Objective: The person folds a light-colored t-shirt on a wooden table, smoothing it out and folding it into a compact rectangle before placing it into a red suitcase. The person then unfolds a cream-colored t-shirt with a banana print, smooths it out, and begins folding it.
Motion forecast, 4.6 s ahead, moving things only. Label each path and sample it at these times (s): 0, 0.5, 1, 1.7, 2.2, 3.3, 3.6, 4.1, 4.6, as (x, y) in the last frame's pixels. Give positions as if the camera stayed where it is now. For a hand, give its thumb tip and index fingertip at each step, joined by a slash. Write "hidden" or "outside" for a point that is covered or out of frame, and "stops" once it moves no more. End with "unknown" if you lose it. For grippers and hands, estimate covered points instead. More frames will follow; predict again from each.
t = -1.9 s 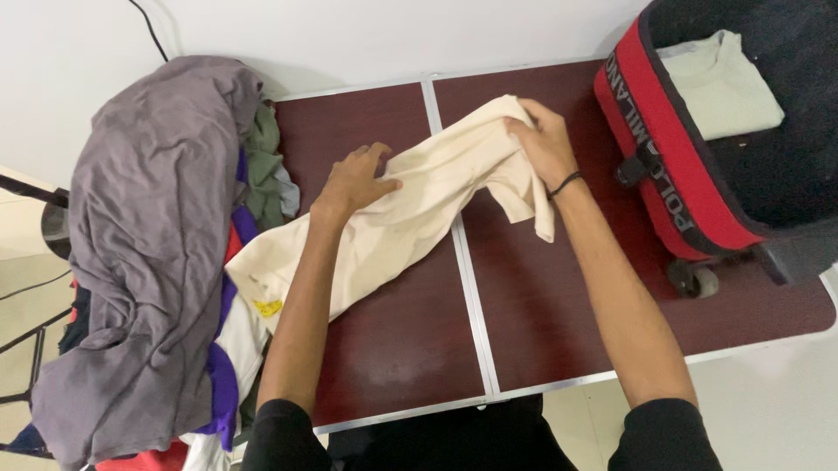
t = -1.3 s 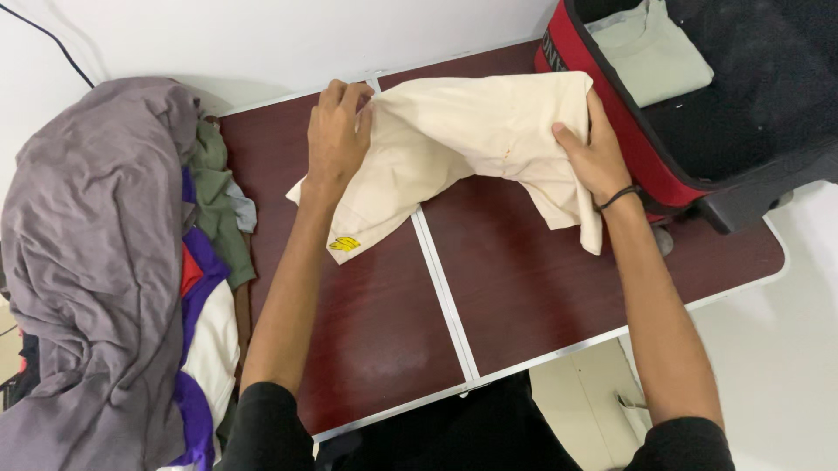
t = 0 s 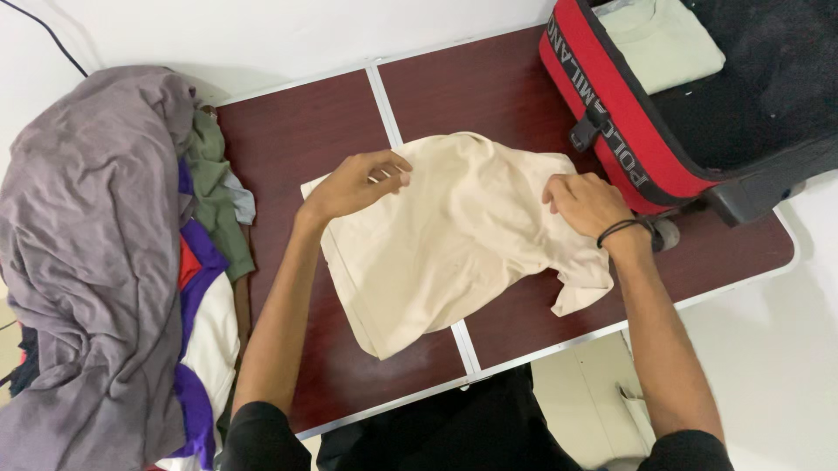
cream banana-print t-shirt: (452, 235) (450, 237) (444, 268) (448, 246) (455, 232) (461, 233) (458, 228) (454, 226) (447, 218)
left hand: (407, 181)/(410, 171) (404, 181)/(393, 161) (394, 198)/(403, 189) (390, 140)/(384, 115) (412, 190)/(410, 164) (405, 208)/(395, 214) (381, 190)/(373, 174) (362, 175)/(356, 183) (369, 175)/(361, 153)
right hand: (556, 187)/(549, 200) (499, 141)/(500, 137) (470, 178)/(493, 194) (486, 143)/(483, 122) (489, 143)/(504, 113) (431, 156)/(426, 128) (430, 152)/(430, 120) (435, 147)/(439, 121) (473, 124)/(465, 118)

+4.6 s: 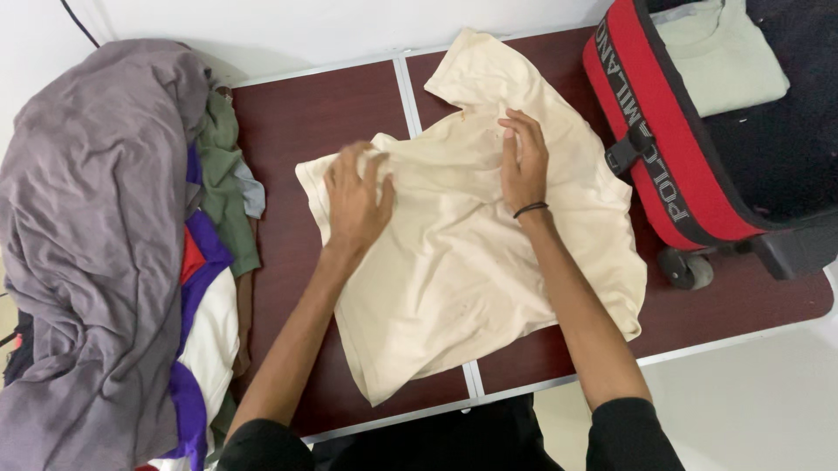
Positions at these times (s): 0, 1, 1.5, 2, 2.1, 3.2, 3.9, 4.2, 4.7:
cream banana-print t-shirt: (469, 230) (457, 243) (454, 236) (449, 241) (447, 244) (454, 241) (452, 226) (466, 232) (465, 239)
left hand: (389, 176)/(383, 152) (409, 235)/(390, 190) (367, 146)/(350, 137) (324, 133)/(327, 111) (326, 130)/(325, 103) (483, 201)/(471, 159) (599, 325)/(622, 282) (594, 400)/(642, 331) (573, 401)/(604, 362)
right hand: (508, 131)/(500, 123) (522, 199)/(549, 168) (503, 146)/(511, 116) (489, 148)/(501, 115) (489, 148)/(501, 115) (567, 197)/(588, 168) (625, 331)/(649, 307) (666, 350)/(675, 326) (627, 335)/(629, 310)

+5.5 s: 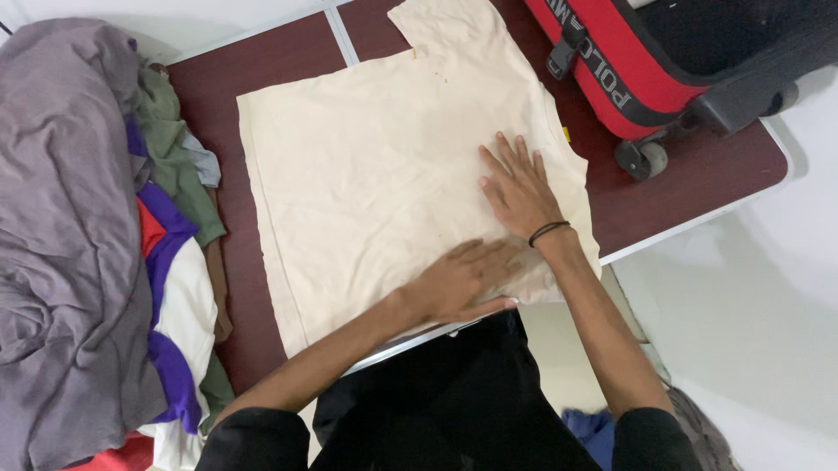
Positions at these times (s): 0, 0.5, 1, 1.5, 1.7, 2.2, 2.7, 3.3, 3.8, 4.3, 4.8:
left hand: (507, 303)/(520, 260) (423, 119)/(412, 83) (318, 98)/(294, 67) (384, 106)/(367, 68) (357, 103)/(334, 70) (302, 102)/(273, 76) (450, 65)/(458, 27) (477, 13)/outside (473, 27)/outside (371, 95)/(361, 63) (351, 94)/(316, 65)
right hand: (485, 182)/(485, 148) (444, 117)/(450, 81) (460, 82)/(476, 48) (386, 84)/(391, 49) (390, 86)/(394, 51) (457, 64)/(479, 32) (476, 61)/(497, 28) (475, 63)/(497, 31) stops

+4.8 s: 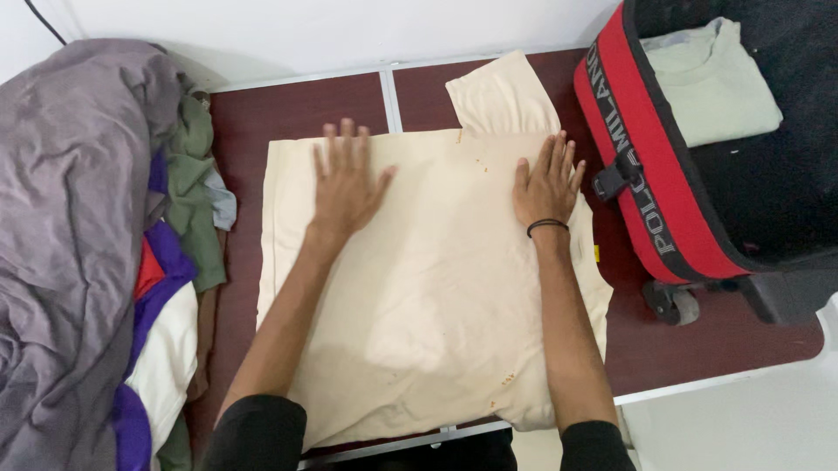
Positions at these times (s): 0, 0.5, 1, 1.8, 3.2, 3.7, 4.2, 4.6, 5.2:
left hand: (392, 169)/(363, 130) (404, 181)/(388, 141) (343, 167)/(312, 129) (354, 191)/(333, 154) (323, 165)/(299, 134) (506, 159)/(509, 123) (533, 118)/(543, 92) (505, 91)/(507, 58) (432, 193)/(436, 156)
right hand: (523, 164)/(554, 138) (521, 165)/(552, 140) (518, 167)/(546, 140) (525, 201)/(548, 170) (504, 163)/(533, 132) (515, 161)/(537, 132) (520, 160)/(548, 131) stops

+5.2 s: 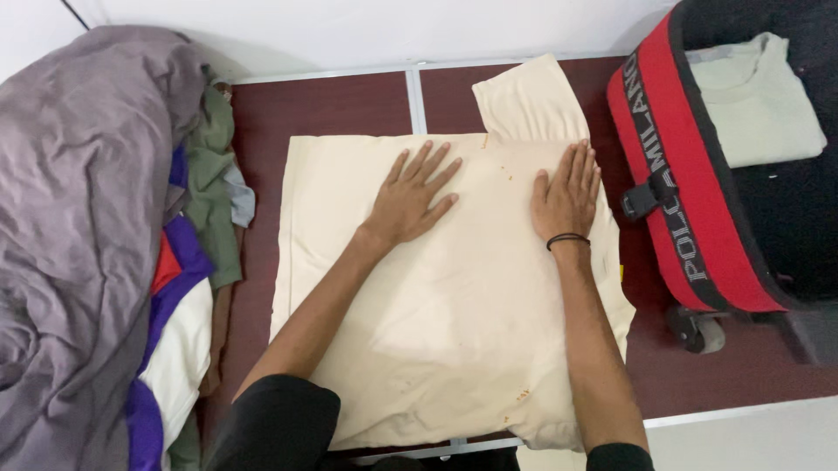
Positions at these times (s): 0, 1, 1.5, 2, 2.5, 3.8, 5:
left hand: (454, 199)/(461, 161) (504, 204)/(508, 159) (495, 185)/(493, 140) (495, 182)/(493, 136) (494, 181)/(493, 136) (502, 183)/(494, 140) (519, 195)/(519, 149)
right hand: (543, 172)/(578, 143) (543, 173)/(580, 143) (554, 144)/(579, 129) (544, 86)/(562, 57) (572, 79)/(577, 69) (571, 179)/(612, 148) (545, 175)/(580, 151)

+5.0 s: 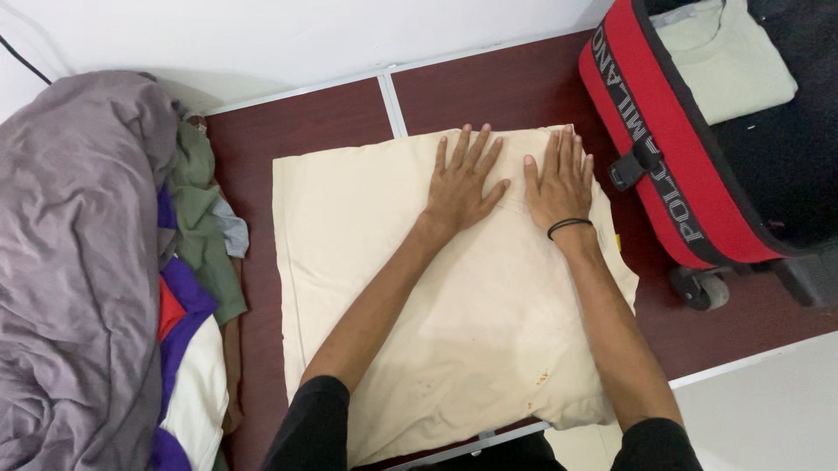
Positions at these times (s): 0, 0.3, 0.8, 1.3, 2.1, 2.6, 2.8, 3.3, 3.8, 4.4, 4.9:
cream banana-print t-shirt: (448, 285) (449, 283) (452, 279) (455, 282) (439, 222) (438, 216) stops
left hand: (506, 182)/(498, 137) (505, 182)/(490, 136) (485, 177)/(472, 134) (349, 180)/(325, 144) (331, 123)/(307, 88) (325, 122)/(312, 95) (326, 126)/(315, 98) (482, 162)/(481, 123) (486, 116)/(486, 82) (482, 110)/(483, 74) (429, 116)/(417, 79)
right hand: (528, 159)/(558, 130) (511, 158)/(532, 127) (508, 160)/(528, 126) (508, 163)/(527, 129) (489, 106)/(507, 73) (486, 98)/(504, 65) (491, 99)/(508, 67) (495, 147)/(515, 113) (513, 123)/(524, 95) (507, 93)/(537, 61) (515, 96)/(540, 60)

